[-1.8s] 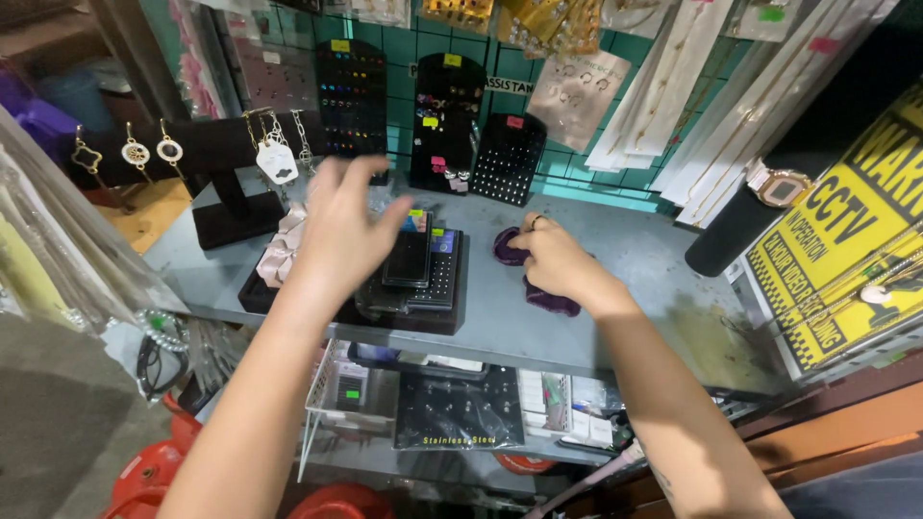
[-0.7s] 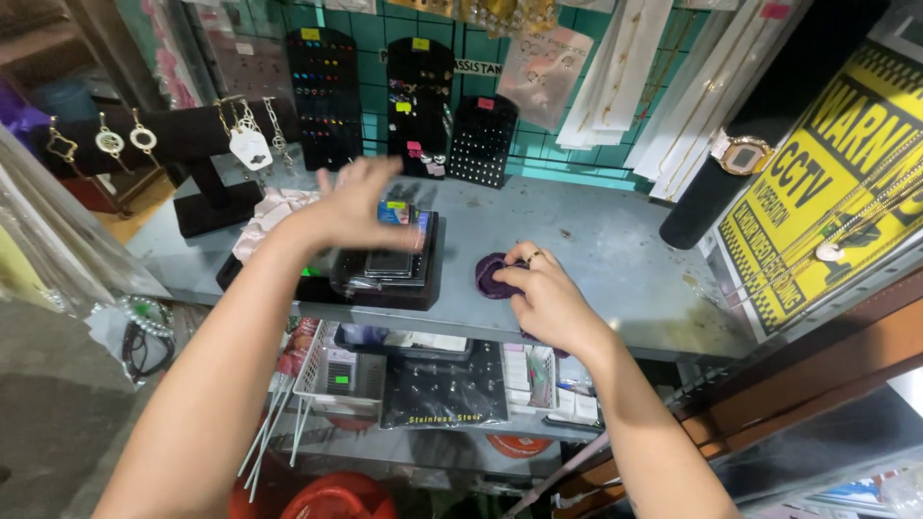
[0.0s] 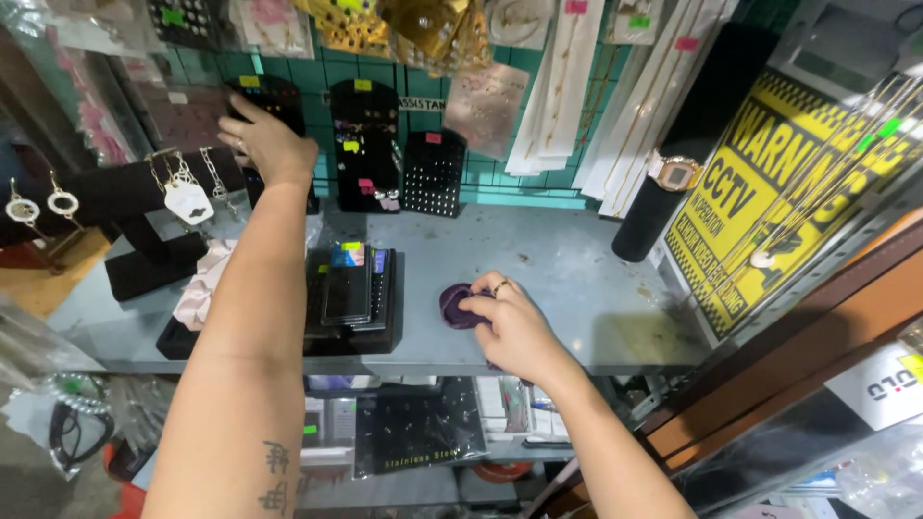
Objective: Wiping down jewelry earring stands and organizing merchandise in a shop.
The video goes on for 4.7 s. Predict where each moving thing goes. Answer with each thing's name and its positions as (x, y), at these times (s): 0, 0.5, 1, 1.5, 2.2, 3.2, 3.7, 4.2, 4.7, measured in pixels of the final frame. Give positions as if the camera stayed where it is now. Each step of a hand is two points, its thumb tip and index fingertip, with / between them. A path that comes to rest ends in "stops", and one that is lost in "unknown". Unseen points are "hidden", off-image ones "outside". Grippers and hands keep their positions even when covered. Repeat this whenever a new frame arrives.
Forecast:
purple cloth: (464, 307) (466, 312) (494, 312) (503, 359) (527, 411) (506, 298) (513, 330) (497, 336) (493, 331)
black earring stand with multicolored studs: (273, 133) (287, 126) (273, 77) (416, 313) (480, 425) (461, 411) (475, 427) (487, 403) (483, 396)
left hand: (310, 140)/(226, 98) (338, 135)/(227, 79) (343, 109)/(202, 31) (496, 281)/(342, 187) (395, 370)/(507, 269) (404, 332)/(483, 332) (404, 341)/(476, 290) (425, 340)/(483, 286) (415, 334)/(477, 280)
right hand: (483, 327)/(462, 307) (483, 329)/(461, 306) (490, 304)/(484, 277) (485, 321)/(496, 307) (491, 376)/(502, 358) (524, 337)/(496, 321) (525, 377)/(498, 345) (489, 387)/(464, 356) (494, 385)/(467, 347)

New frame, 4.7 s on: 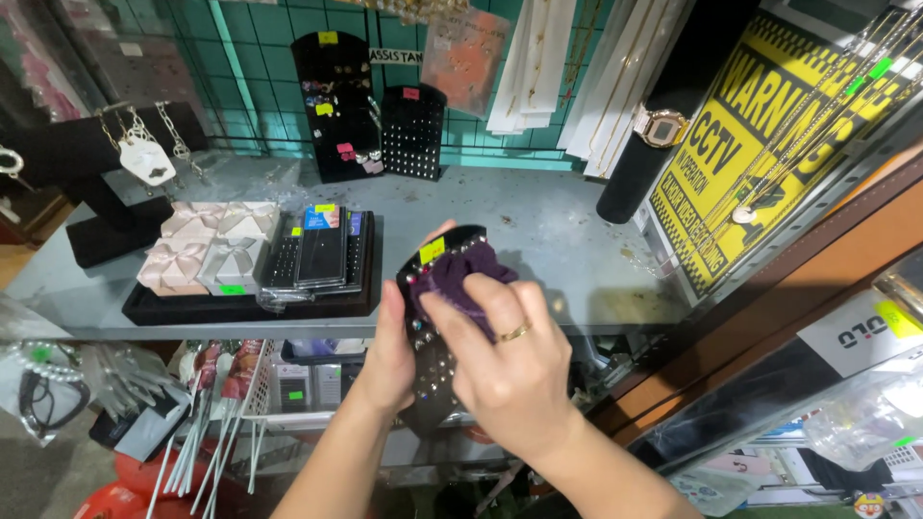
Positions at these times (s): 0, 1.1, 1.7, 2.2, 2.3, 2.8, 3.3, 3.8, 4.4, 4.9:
purple cloth: (461, 277) (540, 294) (501, 291) (513, 274) (535, 272) (464, 328) (517, 304) (471, 335) (499, 323) (517, 312)
black earring stand with multicolored studs: (440, 329) (436, 337) (440, 335) (446, 338) (445, 341) (458, 324) (456, 332) (462, 323) (466, 325) (460, 330)
left hand: (383, 280)/(450, 230) (347, 283)/(431, 224) (355, 290)/(433, 234) (368, 292)/(444, 237) (363, 294)/(442, 238) (393, 298)/(457, 239) (381, 302)/(448, 235) (391, 298)/(453, 231) (393, 294)/(461, 231) (381, 286)/(456, 227)
right hand: (464, 331)/(435, 292) (544, 324)/(519, 308) (502, 329)/(468, 298) (511, 311)/(483, 282) (528, 306)/(502, 275) (465, 370)/(438, 341) (519, 336)/(499, 305) (467, 377)/(451, 352) (506, 356)/(480, 330) (510, 343)/(491, 317)

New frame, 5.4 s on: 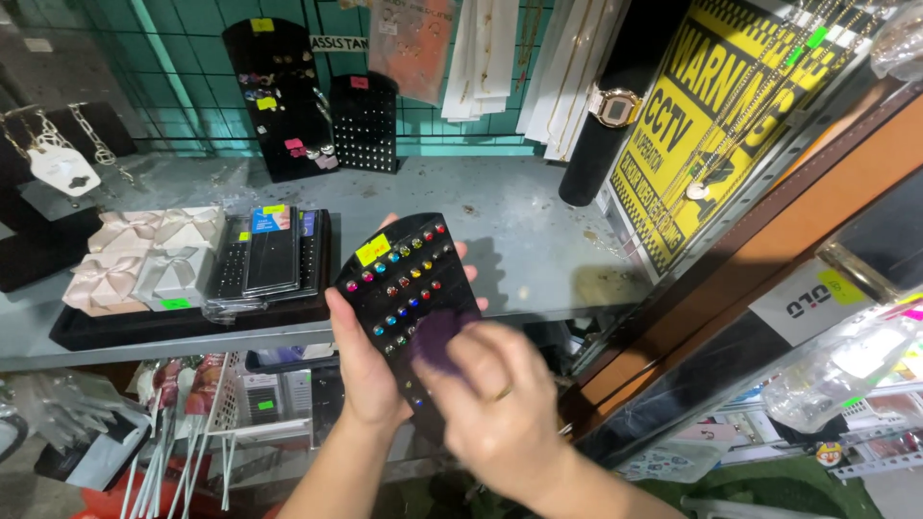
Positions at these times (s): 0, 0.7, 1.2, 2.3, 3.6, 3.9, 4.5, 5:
purple cloth: (438, 342) (436, 354) (484, 301) (480, 335) (459, 345) (469, 339) (463, 356) (443, 371)
black earring stand with multicolored studs: (414, 314) (404, 316) (418, 330) (400, 310) (401, 304) (404, 302) (388, 294) (378, 287)
left hand: (321, 291)/(399, 218) (309, 294)/(386, 214) (318, 293)/(400, 219) (286, 286)/(362, 202) (295, 297)/(359, 209) (300, 293)/(365, 208) (275, 289)/(338, 202) (252, 301)/(349, 207)
right hand: (445, 373)/(432, 352) (442, 396)/(425, 380) (489, 340)/(458, 310) (485, 372)/(462, 352) (462, 379)/(452, 363) (470, 383)/(451, 362) (474, 392)/(454, 364) (453, 417)/(432, 393)

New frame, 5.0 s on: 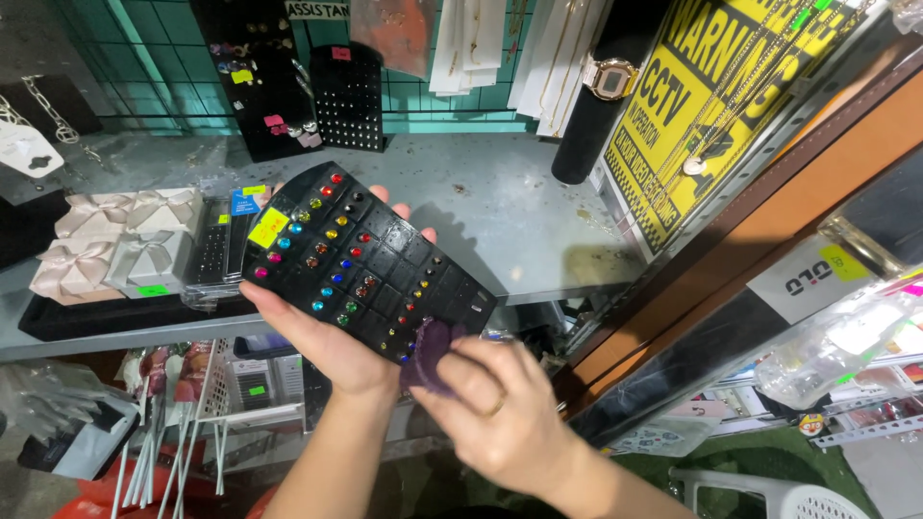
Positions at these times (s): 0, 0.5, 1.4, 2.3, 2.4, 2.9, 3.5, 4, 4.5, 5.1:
purple cloth: (431, 356) (499, 301) (519, 342) (454, 371) (452, 367) (436, 342) (476, 343) (477, 345) (423, 329) (429, 319)
black earring stand with multicolored studs: (363, 271) (371, 282) (371, 282) (379, 278) (379, 277) (431, 305) (442, 321) (469, 323) (458, 309) (448, 323)
left hand: (230, 286)/(330, 188) (243, 262)/(359, 182) (240, 273)/(358, 186) (248, 314)/(349, 200) (249, 300)/(356, 194) (333, 275)/(457, 225) (344, 276)/(472, 241) (382, 290)/(487, 240) (402, 281)/(469, 239) (377, 271)/(477, 254)
right hand: (442, 401)/(420, 378) (503, 339)/(478, 310) (521, 349)/(517, 345) (455, 405)/(430, 370) (463, 397)/(436, 364) (451, 382)/(427, 362) (489, 385)/(466, 361) (481, 365)/(469, 348) (445, 357)/(418, 326) (455, 344)/(422, 326)

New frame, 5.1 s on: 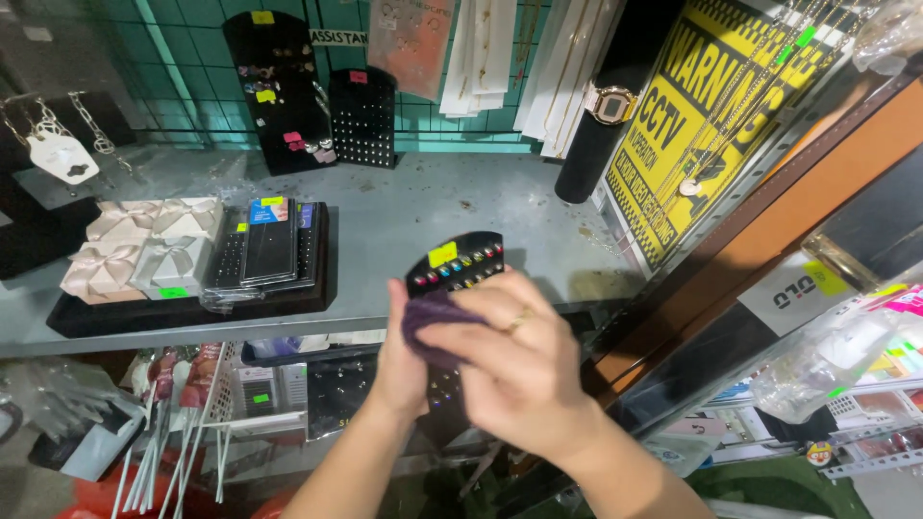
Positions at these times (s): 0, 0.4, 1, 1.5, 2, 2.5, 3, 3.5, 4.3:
purple cloth: (436, 324) (494, 281) (537, 273) (526, 275) (550, 271) (515, 231) (536, 239) stops
black earring stand with multicolored studs: (454, 329) (449, 326) (433, 315) (432, 312) (429, 283) (416, 187) (426, 196) (439, 192) (429, 192)
left hand: (388, 277)/(483, 264) (367, 276)/(464, 262) (338, 256)/(454, 230) (327, 257)/(457, 221) (318, 221)/(460, 193) (322, 116)/(447, 107) (353, 134)/(433, 139) (360, 135)/(407, 127) outside
right hand: (461, 346)/(431, 327) (503, 304)/(476, 287) (533, 286)/(522, 265) (533, 297)/(516, 283) (554, 281)/(546, 264) (507, 207)/(517, 188) (461, 231)/(466, 234) (470, 231)/(469, 219) (496, 226)/(496, 205)

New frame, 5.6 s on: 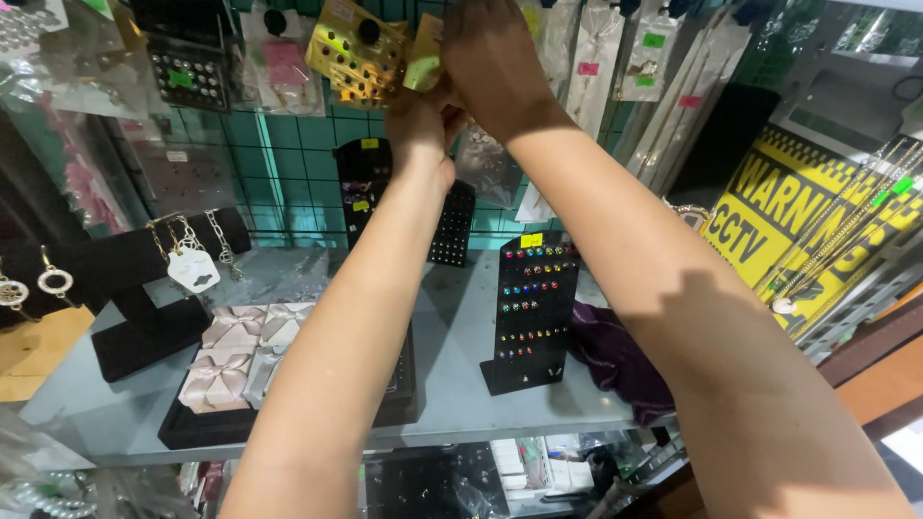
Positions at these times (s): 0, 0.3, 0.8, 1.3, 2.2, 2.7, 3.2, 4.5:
gold earring card: (430, 58) (452, 63) (472, 80) (502, 320) (530, 380) (532, 395) (559, 409) (451, 389)
left hand: (444, 81)/(441, 76) (451, 79)/(445, 70) (462, 100)/(461, 87) (491, 344)/(488, 330) (505, 404)/(519, 388) (508, 423)/(518, 398) (538, 446)/(547, 410) (445, 406)/(445, 388)
right hand: (463, 51)/(460, 11) (506, 39)/(494, 16) (602, 304)/(598, 287) (606, 369)/(587, 346) (554, 415)/(567, 391) (567, 418)/(577, 390) (571, 432)/(582, 414) (477, 395)/(476, 392)

